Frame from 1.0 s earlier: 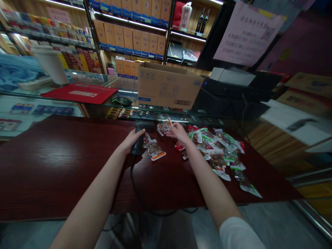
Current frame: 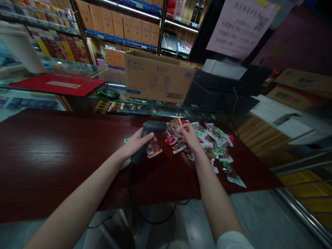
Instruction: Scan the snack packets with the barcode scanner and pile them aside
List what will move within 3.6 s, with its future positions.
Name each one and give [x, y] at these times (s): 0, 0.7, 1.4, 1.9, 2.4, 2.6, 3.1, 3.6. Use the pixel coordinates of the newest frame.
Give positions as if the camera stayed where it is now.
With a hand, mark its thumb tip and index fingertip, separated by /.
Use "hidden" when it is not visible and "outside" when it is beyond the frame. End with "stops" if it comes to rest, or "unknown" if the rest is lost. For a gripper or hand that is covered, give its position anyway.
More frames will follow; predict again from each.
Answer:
black corded barcode scanner: [147, 137] [131, 129] [145, 137] [140, 134] [144, 137] [132, 131] [130, 130] [143, 136]
orange-trimmed clear snack packet: [154, 149] [155, 138] [172, 121] [180, 120] [176, 124] stops
green-trimmed clear snack packet: [128, 140] [128, 140] [128, 140] [128, 140] [128, 140] [128, 140] [162, 137] [185, 127]
left hand: [155, 134]/[153, 134] [140, 122]/[138, 124] [154, 133]/[152, 133] [150, 130]/[146, 130] [150, 129]/[150, 133] [140, 122]/[142, 126] [138, 123]/[138, 124] [153, 132]/[150, 132]
right hand: [180, 127]/[183, 128] [158, 144]/[162, 140] [177, 126]/[176, 126] [185, 125]/[184, 123] [179, 129]/[176, 127] [158, 138]/[159, 130] [159, 141]/[163, 128] [176, 130]/[186, 115]

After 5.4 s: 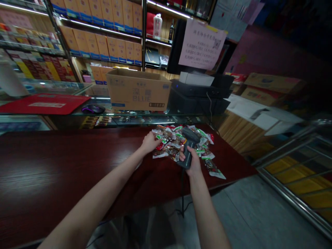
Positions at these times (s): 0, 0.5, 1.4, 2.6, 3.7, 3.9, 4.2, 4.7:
black corded barcode scanner: [189, 145] [183, 146] [168, 151] [178, 145] [170, 150] [171, 150] [173, 150] [178, 147]
green-trimmed clear snack packet: hidden [155, 133] [145, 135] [103, 146] [103, 146] [103, 146] [103, 146] [97, 148]
red snack packet: [160, 146] [160, 146] [160, 146] [160, 146] [149, 140] [149, 142] [142, 146] [118, 138]
right hand: [187, 147]/[185, 147] [179, 148]/[180, 148] [163, 154]/[167, 155] [175, 146]/[177, 148] [167, 154]/[170, 155] [167, 154]/[170, 154] [170, 152]/[172, 153] [174, 149]/[175, 151]

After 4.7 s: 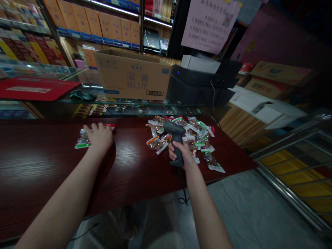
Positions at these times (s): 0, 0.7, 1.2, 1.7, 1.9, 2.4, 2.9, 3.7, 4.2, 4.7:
orange-trimmed clear snack packet: [155, 127] [155, 127] [155, 127] [155, 127] [155, 127] [155, 127] [155, 127] [146, 126] [118, 131] [94, 131]
green-trimmed clear snack packet: [84, 139] [80, 139] [80, 139] [80, 139] [80, 139] [80, 139] [80, 139] [80, 139] [80, 139] [77, 139]
red snack packet: [108, 128] [73, 142] stops
orange-trimmed clear snack packet: [157, 143] [153, 142] [138, 132] [137, 133] [117, 131] [95, 136] [100, 134] [100, 134] [100, 134] hidden
left hand: [110, 131]/[109, 129] [149, 138]/[144, 137] [137, 124]/[134, 125] [133, 125]/[132, 124] [119, 126]/[119, 123] [126, 130]/[122, 124] [149, 131]/[151, 128] [141, 130]/[142, 122] [118, 129]/[117, 126] [122, 131]/[110, 127]
right hand: [172, 142]/[173, 143] [175, 139]/[176, 140] [167, 145]/[170, 146] [167, 146]/[171, 148] [170, 143]/[171, 143] [173, 139]/[176, 141] [174, 139]/[177, 142] [169, 144]/[173, 150] [170, 143]/[172, 145] [173, 142]/[174, 143]

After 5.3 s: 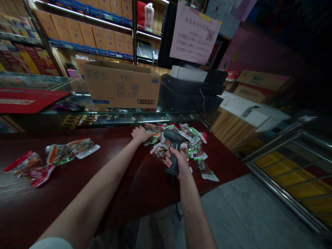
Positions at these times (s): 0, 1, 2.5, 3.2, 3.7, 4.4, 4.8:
black corded barcode scanner: [174, 147] [173, 147] [162, 155] [164, 154] [166, 152] [165, 154] [161, 157]
orange-trimmed clear snack packet: [151, 128] [151, 128] [151, 128] [151, 128] [141, 132] [123, 145] [125, 150]
orange-trimmed clear snack packet: [152, 137] [146, 139] [118, 147] [89, 149] stops
left hand: [154, 133]/[141, 127] [148, 148]/[143, 137] [122, 138]/[116, 133] [125, 139]/[116, 135] [140, 134]/[135, 133] [125, 138]/[128, 137] [125, 140]/[131, 139]
right hand: [170, 147]/[170, 149] [169, 148]/[171, 151] [157, 158]/[160, 157] [160, 155]/[163, 156] [161, 153]/[164, 156] [160, 155]/[164, 158] [156, 160]/[157, 158]

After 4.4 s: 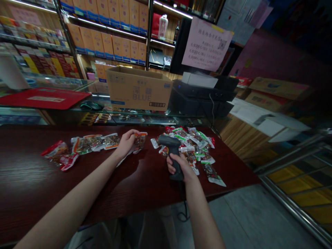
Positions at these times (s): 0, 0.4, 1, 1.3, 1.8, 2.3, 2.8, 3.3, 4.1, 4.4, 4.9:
black corded barcode scanner: [173, 153] [169, 155] [171, 155] [170, 155] [181, 148] [178, 149] [169, 155] [172, 154] [179, 149] [179, 149] [176, 152]
orange-trimmed clear snack packet: [139, 140] [141, 145] [128, 147] [109, 145] [107, 147] stops
orange-trimmed clear snack packet: [156, 142] [156, 142] [156, 142] [156, 142] [156, 142] [153, 136] [144, 140] [138, 140] [103, 137] stops
green-trimmed clear snack packet: hidden hidden hidden hidden hidden [158, 138] [158, 138] [158, 138] [158, 138] [159, 137] [148, 147]
left hand: [138, 136]/[140, 135] [138, 137]/[143, 137] [126, 133]/[128, 131] [135, 144]/[130, 140] [140, 145]/[140, 138] [153, 144]/[149, 137] [144, 149]/[142, 139] [136, 146]/[136, 134] [145, 141]/[139, 134] [158, 141]/[153, 136] [144, 141]/[143, 140]
right hand: [170, 154]/[172, 157] [165, 157]/[166, 157] [167, 156]/[168, 157] [166, 157]/[168, 157] [177, 149]/[177, 151] [176, 150]/[176, 153] [167, 158]/[166, 158] [168, 157]/[170, 160] [178, 149]/[178, 154] [178, 149]/[178, 155] [174, 152]/[174, 157]

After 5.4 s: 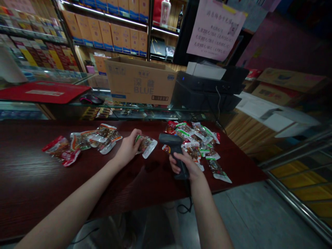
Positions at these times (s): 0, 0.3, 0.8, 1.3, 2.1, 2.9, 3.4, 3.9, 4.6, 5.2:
black corded barcode scanner: [175, 152] [174, 153] [172, 154] [173, 153] [208, 145] [208, 148] [188, 151] [191, 150] [200, 150] [205, 150]
green-trimmed clear snack packet: [146, 145] [148, 147] [148, 146] [147, 146] [89, 123] stops
green-trimmed clear snack packet: [183, 134] [183, 134] [183, 134] [183, 134] [183, 134] [171, 129] [163, 137] [157, 137] [109, 129] [109, 132]
left hand: [142, 138]/[142, 137] [145, 143]/[146, 138] [149, 149]/[147, 136] [146, 147]/[145, 134] [135, 140]/[131, 135] [173, 136]/[170, 129] [165, 142]/[163, 135] [156, 140]/[154, 133] [128, 138]/[121, 135] [168, 156]/[167, 145]
right hand: [173, 154]/[172, 153] [172, 156]/[168, 153] [168, 157]/[166, 154] [170, 157]/[169, 155] [206, 146]/[204, 145] [206, 149]/[205, 152] [183, 153]/[181, 150] [188, 153]/[189, 155] [197, 152]/[196, 155] [202, 151]/[202, 155]

